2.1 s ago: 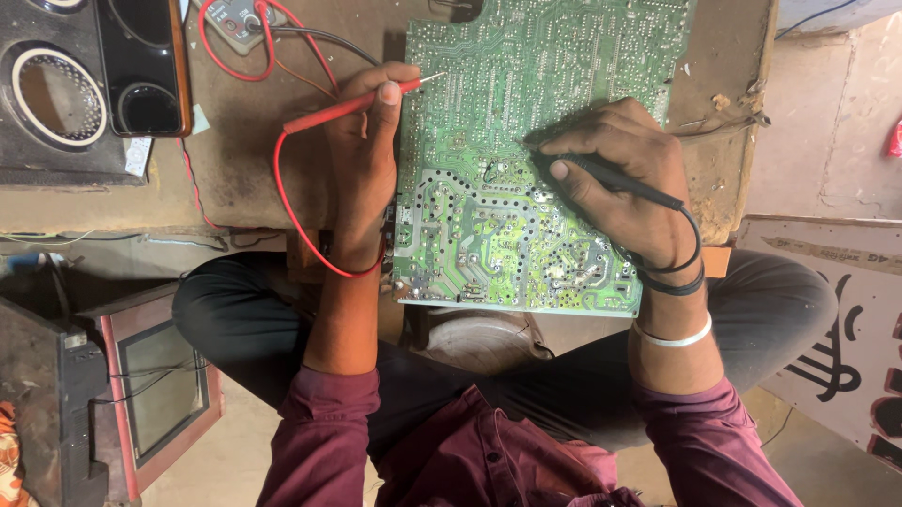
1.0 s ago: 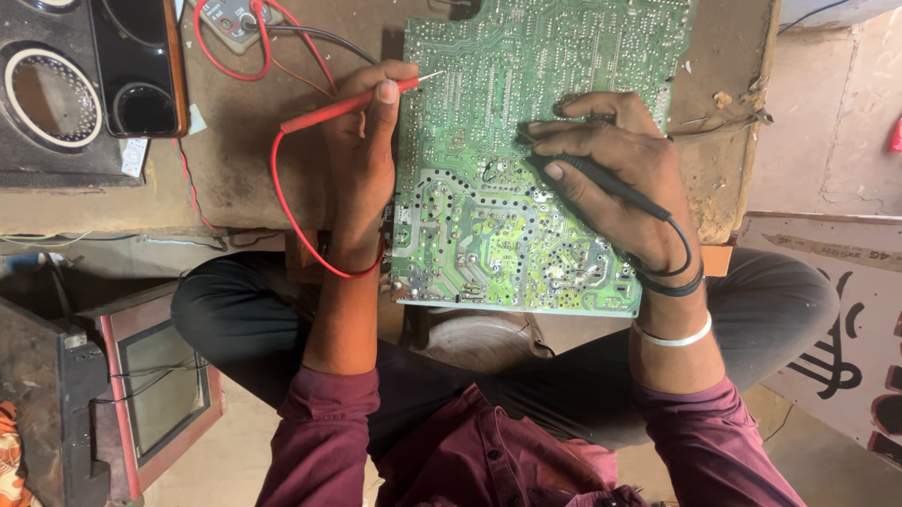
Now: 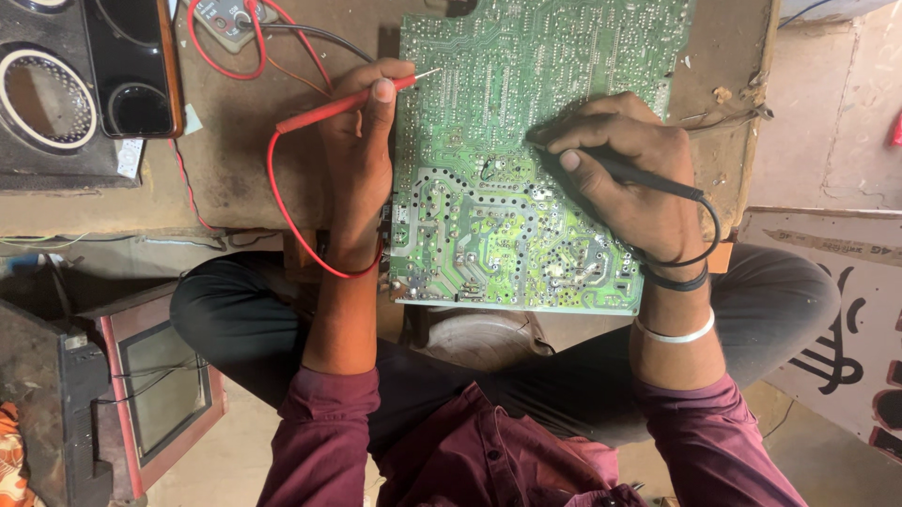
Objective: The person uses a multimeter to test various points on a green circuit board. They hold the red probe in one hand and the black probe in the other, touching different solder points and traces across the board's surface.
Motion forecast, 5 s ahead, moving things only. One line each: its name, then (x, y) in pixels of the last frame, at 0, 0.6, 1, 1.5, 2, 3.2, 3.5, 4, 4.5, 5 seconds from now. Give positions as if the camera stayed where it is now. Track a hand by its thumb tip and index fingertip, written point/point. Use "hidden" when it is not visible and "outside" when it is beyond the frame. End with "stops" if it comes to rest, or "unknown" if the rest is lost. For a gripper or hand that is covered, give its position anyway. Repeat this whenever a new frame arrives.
black multimeter probe: (626, 170) (639, 176) (648, 172) (646, 171) (648, 172) (647, 171) (646, 171) (645, 172) (646, 172) (653, 169)
right hand: (561, 157)/(559, 141) (571, 159)/(561, 154) (577, 155)/(566, 154) (580, 152)/(567, 153) (580, 148)/(570, 153) (577, 145)/(568, 148) (577, 144)/(567, 148) (575, 144)/(568, 150) (574, 145)/(567, 149) (597, 142)/(575, 147)

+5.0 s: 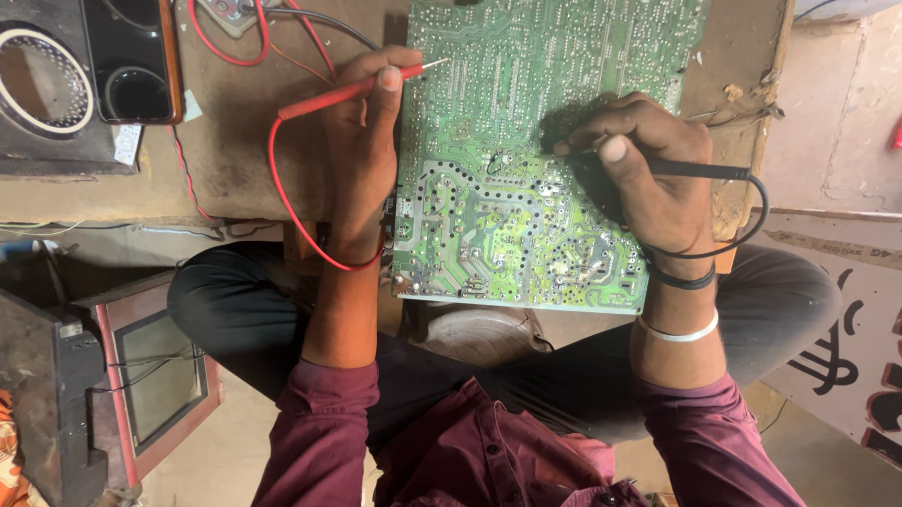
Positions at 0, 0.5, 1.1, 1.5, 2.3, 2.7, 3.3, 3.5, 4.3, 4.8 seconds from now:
black multimeter probe: (665, 168) (650, 160) (609, 137) (601, 130) stops
right hand: (610, 139)/(586, 143) (629, 123)/(603, 109) (594, 144)/(586, 104) (592, 134)/(582, 101) stops

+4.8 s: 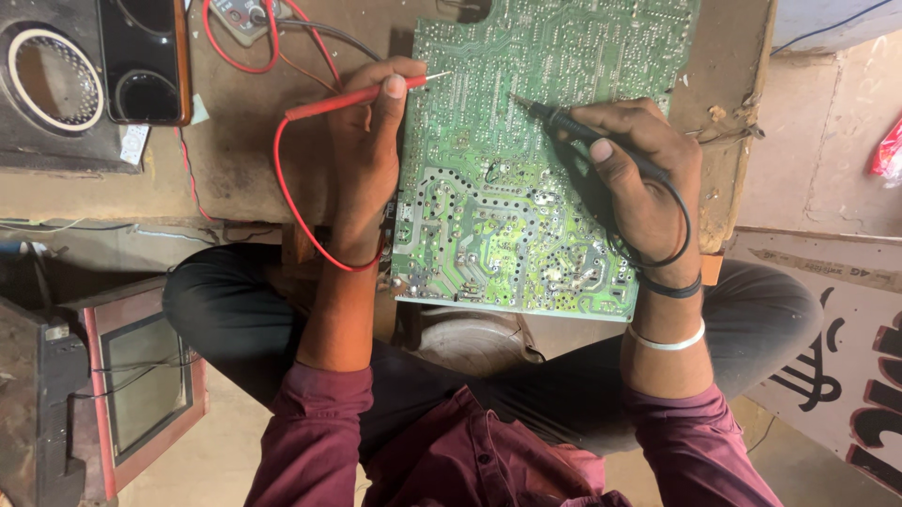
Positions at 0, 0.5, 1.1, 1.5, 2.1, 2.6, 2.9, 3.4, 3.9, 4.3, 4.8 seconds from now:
red multimeter probe: (357, 97) (357, 98) (356, 98) (354, 97) (356, 98) (358, 100) (356, 100) (352, 103) (328, 103) stops
left hand: (397, 82)/(415, 76) (399, 82)/(418, 75) (397, 82)/(416, 75) (395, 83)/(415, 74) (396, 83)/(413, 74) (398, 82)/(415, 75) (393, 82)/(414, 74) (384, 81)/(408, 73) (350, 80)/(379, 63) (343, 84)/(375, 64) (348, 85)/(383, 84)

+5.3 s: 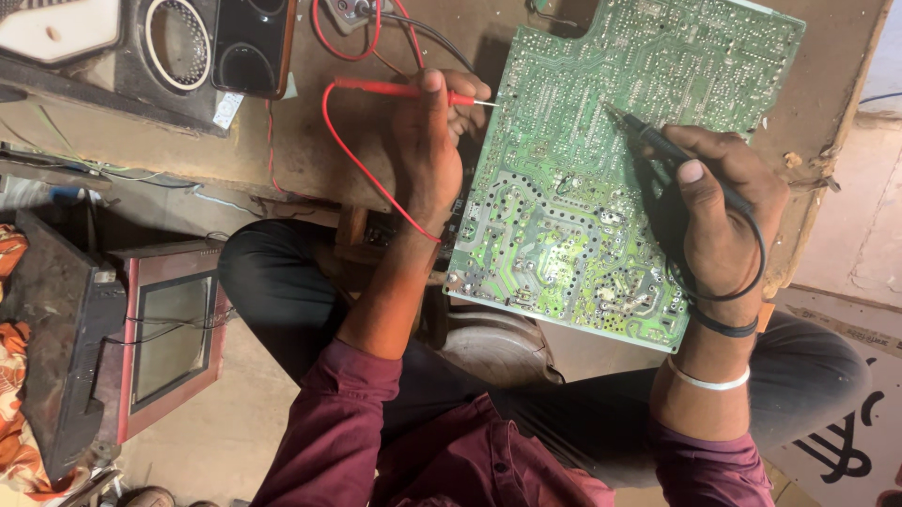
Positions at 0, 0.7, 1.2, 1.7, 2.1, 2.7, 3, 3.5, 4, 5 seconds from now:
red multimeter probe: (404, 92) (416, 88) (413, 88) (419, 87) (420, 85) (417, 87) (415, 88) (420, 86) (422, 81) (432, 75)
black multimeter probe: (685, 162) (687, 162) (686, 162) (689, 166) (689, 165) (686, 163) (687, 165) (686, 169) (690, 168) (765, 200)
left hand: (429, 83)/(462, 95) (446, 76)/(478, 95) (437, 77)/(476, 91) (447, 78)/(479, 97) (445, 73)/(479, 97) (443, 74)/(476, 94) (441, 76)/(475, 95) (443, 76)/(476, 99) (444, 75)/(472, 103) (452, 76)/(461, 109)
right hand: (685, 162)/(673, 140) (684, 160)/(673, 140) (687, 162)/(672, 142) (687, 165)/(676, 145) (688, 164)/(676, 144) (686, 167)/(674, 143) (687, 168)/(675, 145) (688, 172)/(677, 145) (690, 172)/(678, 147) (753, 202)/(739, 158)

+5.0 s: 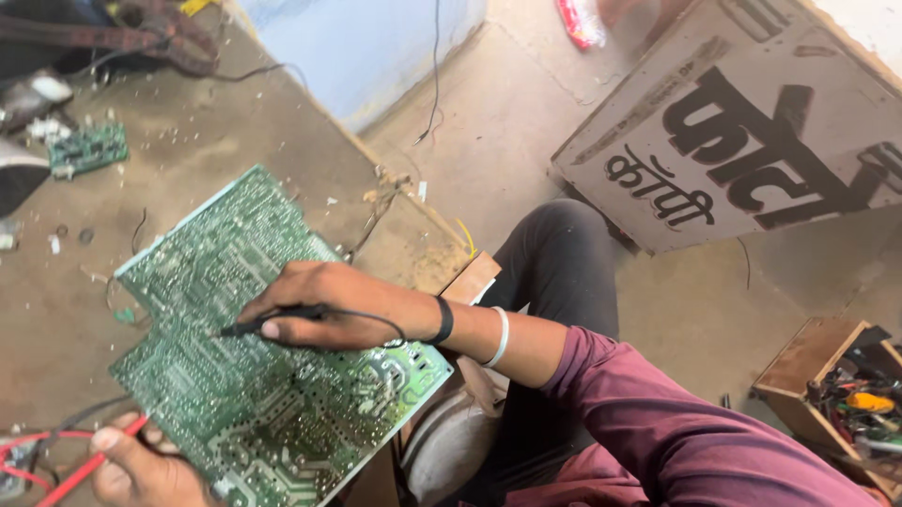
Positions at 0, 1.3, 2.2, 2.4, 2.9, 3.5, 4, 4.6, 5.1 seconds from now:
red multimeter probe: (93, 463) (87, 476) (68, 503) (69, 502) (75, 501) outside (77, 505) outside outside
black multimeter probe: (279, 318) (265, 317) (250, 322) (249, 325) (240, 336) stops
left hand: (104, 446)/(156, 433) (97, 455)/(133, 430) (65, 483)/(123, 440) (67, 483)/(126, 441) (83, 467)/(132, 438) (70, 485)/(132, 444) (79, 478)/(137, 446) (68, 489)/(129, 448) (69, 488)/(128, 452)
right hand: (263, 340)/(234, 326) (254, 332)/(228, 318) (241, 332)/(239, 313) (240, 334)/(236, 315) (230, 346)/(225, 322) stops

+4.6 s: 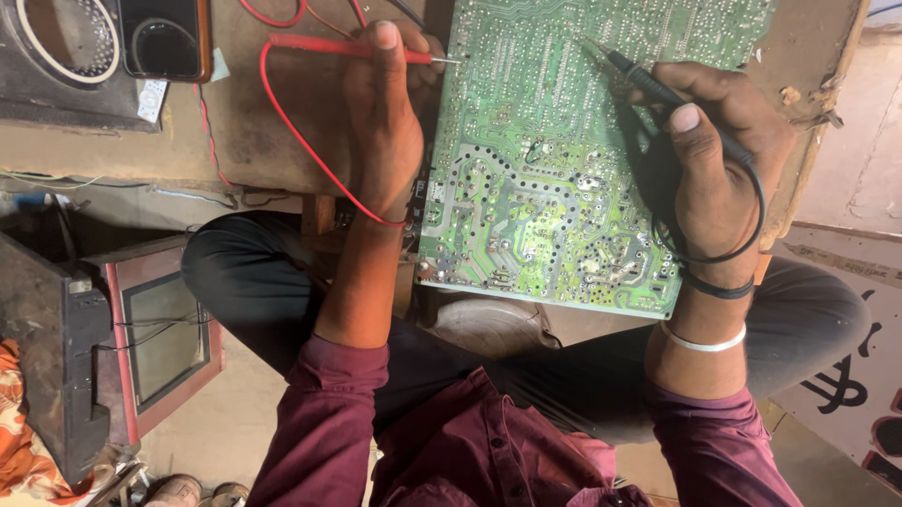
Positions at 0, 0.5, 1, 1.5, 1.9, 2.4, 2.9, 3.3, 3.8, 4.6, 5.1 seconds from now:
black multimeter probe: (676, 104) (676, 103) (678, 110) (679, 93) (675, 100) (674, 108) (672, 107) (672, 109) (712, 110) (720, 136) (747, 135)
right hand: (678, 106)/(667, 73) (677, 106)/(667, 71) (676, 108)/(666, 77) (668, 95)/(672, 66) (657, 107)/(664, 70) (657, 113)/(660, 76) (667, 110)/(665, 79) (663, 111)/(664, 78) (685, 98)/(698, 76) (669, 110)/(691, 102) (724, 105)/(696, 67)

